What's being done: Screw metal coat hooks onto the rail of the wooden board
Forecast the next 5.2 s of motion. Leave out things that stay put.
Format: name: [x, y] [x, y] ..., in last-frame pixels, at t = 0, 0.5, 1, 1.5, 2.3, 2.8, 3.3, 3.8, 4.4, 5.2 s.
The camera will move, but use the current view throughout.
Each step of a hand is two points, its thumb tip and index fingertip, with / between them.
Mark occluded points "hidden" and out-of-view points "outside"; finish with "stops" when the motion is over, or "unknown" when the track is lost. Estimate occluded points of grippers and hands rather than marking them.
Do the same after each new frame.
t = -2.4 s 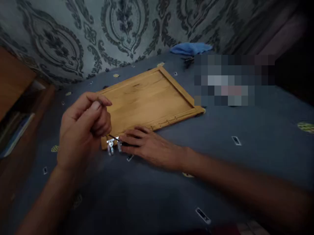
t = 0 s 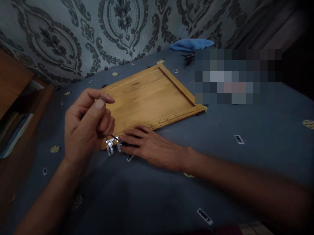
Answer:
yellow-handled screwdriver: hidden hidden hidden hidden hidden hidden [79, 121] [104, 123] [100, 116] [100, 116]
left hand: [104, 98]/[111, 104] [104, 97]/[105, 100] [91, 96]/[95, 97] [92, 96]/[96, 99] [96, 98]/[100, 101] [91, 93]/[92, 98] [78, 92]/[91, 101] [100, 106]/[100, 105] [101, 106]/[101, 105] [78, 110]/[76, 107]
right hand: [131, 152]/[119, 150] [130, 152]/[119, 150] [131, 152]/[119, 150] [130, 151]/[119, 149] [132, 150]/[121, 148] [133, 145]/[123, 144] [134, 143]/[125, 144] [136, 142]/[124, 144] [138, 140]/[123, 144] [137, 140]/[123, 144]

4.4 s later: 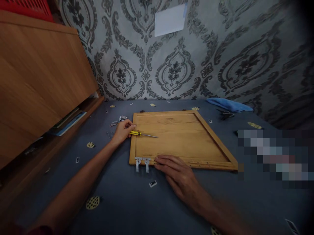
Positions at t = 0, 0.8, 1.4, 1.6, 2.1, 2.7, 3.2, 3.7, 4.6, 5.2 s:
metal coat hook: hidden [116, 124] [116, 122] [119, 121] [145, 141] [160, 158] [162, 154] [161, 155] [157, 167] [157, 168]
left hand: [136, 125]/[135, 124] [117, 121]/[116, 118] [118, 120]/[119, 118] [121, 120]/[122, 119] [149, 147]/[148, 142] [163, 165]/[165, 153] [156, 156]/[161, 142] [156, 151]/[160, 145] [155, 175]/[162, 159] [161, 174]/[163, 160]
right hand: [166, 170]/[152, 167] [166, 169]/[152, 166] [166, 169]/[153, 166] [166, 169]/[152, 167] [166, 164]/[156, 155] [166, 166]/[162, 164] [168, 164]/[167, 164] [166, 165]/[165, 167] [158, 174]/[158, 178] [160, 173]/[159, 179]

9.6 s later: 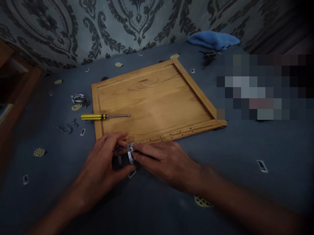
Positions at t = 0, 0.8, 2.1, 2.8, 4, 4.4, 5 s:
left hand: [130, 161]/[127, 136] [130, 161]/[127, 136] [130, 162]/[128, 135] [128, 160]/[128, 136] [118, 140]/[115, 128] [96, 126]/[95, 120] [80, 115]/[79, 113]

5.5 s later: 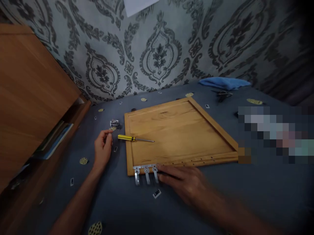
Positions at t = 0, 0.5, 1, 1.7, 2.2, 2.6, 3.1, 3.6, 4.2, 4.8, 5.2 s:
small metal screw: hidden hidden hidden hidden [108, 136] [111, 137] [123, 145] [130, 154] [136, 156] [155, 167] [155, 165]
left hand: [111, 131]/[112, 131] [99, 128]/[99, 126] [109, 137]/[107, 133] [113, 141]/[111, 138] [111, 138]/[109, 136] [112, 138]/[113, 136] [123, 146]/[124, 146] [130, 154]/[129, 156] [136, 156]/[134, 156] [157, 168]/[153, 170] [155, 165]/[153, 168]

